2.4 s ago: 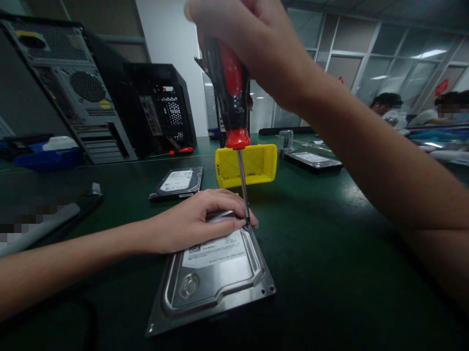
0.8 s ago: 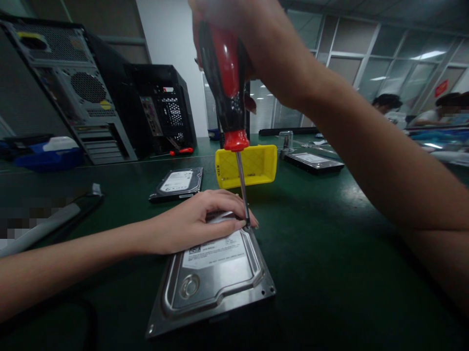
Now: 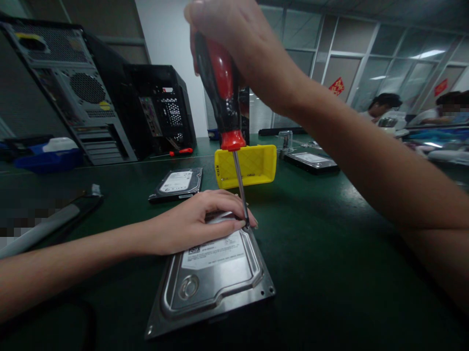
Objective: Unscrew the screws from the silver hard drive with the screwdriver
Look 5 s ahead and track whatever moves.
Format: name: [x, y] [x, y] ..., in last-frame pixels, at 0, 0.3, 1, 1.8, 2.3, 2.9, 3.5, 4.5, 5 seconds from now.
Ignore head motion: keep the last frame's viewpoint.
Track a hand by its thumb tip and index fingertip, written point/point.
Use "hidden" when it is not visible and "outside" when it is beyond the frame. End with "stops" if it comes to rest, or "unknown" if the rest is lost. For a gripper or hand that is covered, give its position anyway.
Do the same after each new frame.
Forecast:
right hand: outside/[198, 49] [201, 22]/[202, 65] [194, 0]/[198, 45] [192, 13]/[195, 61] [198, 30]/[203, 71] [190, 7]/[196, 56] [187, 15]/[188, 58] [185, 3]/[194, 55] [185, 11]/[211, 53]

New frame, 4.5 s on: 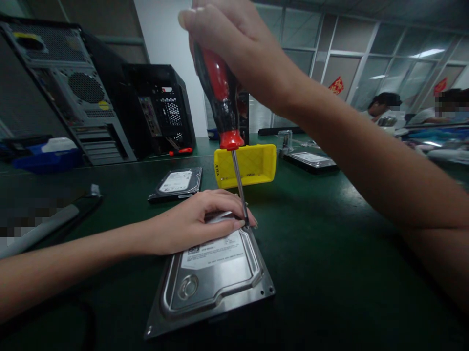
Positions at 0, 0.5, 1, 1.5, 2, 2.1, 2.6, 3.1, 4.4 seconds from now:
right hand: outside/[192, 52] [182, 7]/[209, 51] outside/[214, 51] [184, 2]/[213, 59] [185, 10]/[213, 59] [186, 9]/[212, 60] [186, 15]/[202, 66] [189, 30]/[203, 75] [193, 49]/[208, 85]

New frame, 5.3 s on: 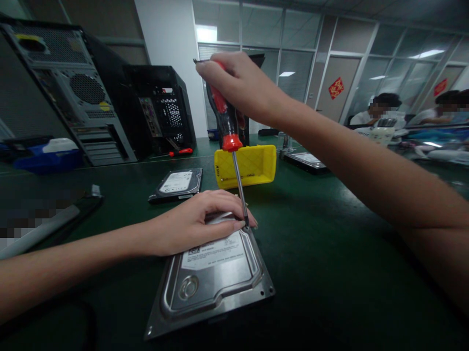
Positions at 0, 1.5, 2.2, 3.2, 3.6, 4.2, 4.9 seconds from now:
red and black screwdriver: [230, 133] [234, 125] stops
right hand: [196, 62]/[212, 92] [192, 17]/[215, 69] [184, 12]/[196, 67] [189, 9]/[206, 65] [191, 11]/[212, 63] [195, 16]/[217, 63] [198, 19]/[204, 72]

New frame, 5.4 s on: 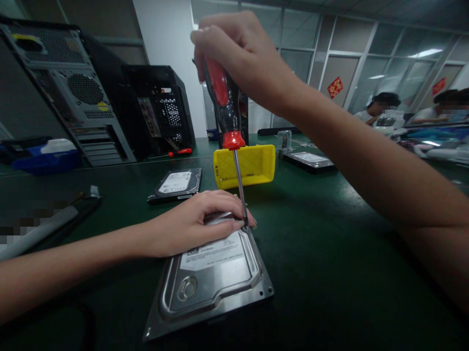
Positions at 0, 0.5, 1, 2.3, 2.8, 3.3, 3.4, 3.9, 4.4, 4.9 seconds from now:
right hand: [190, 19]/[192, 72] [193, 23]/[196, 74] [197, 17]/[220, 69] outside/[187, 63] outside/[188, 60] outside/[186, 60] [184, 1]/[184, 59] outside/[185, 57] [183, 2]/[184, 62] outside/[185, 58]

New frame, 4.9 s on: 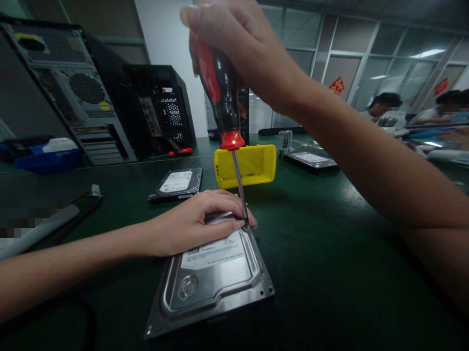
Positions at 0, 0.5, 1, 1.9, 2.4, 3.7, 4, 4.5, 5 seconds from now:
right hand: outside/[187, 58] [187, 3]/[187, 61] [185, 6]/[188, 66] [184, 10]/[189, 67] [187, 6]/[197, 71] [186, 23]/[201, 80] [188, 21]/[201, 71] [187, 16]/[205, 75] [189, 16]/[204, 77]

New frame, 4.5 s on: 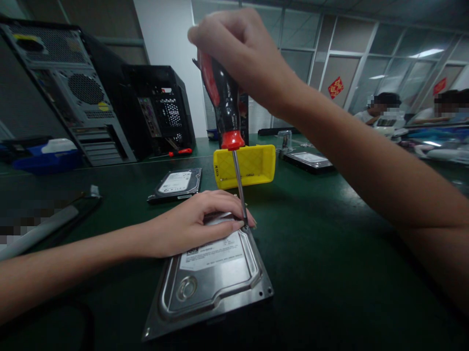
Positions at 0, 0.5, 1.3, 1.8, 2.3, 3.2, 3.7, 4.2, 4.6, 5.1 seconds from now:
right hand: [184, 15]/[203, 75] [186, 15]/[202, 77] [189, 42]/[202, 89] [198, 56]/[205, 92] [195, 51]/[205, 93] [198, 44]/[206, 89] [196, 48]/[206, 93] [197, 54]/[208, 96] [200, 57]/[208, 93] [201, 61]/[210, 96]

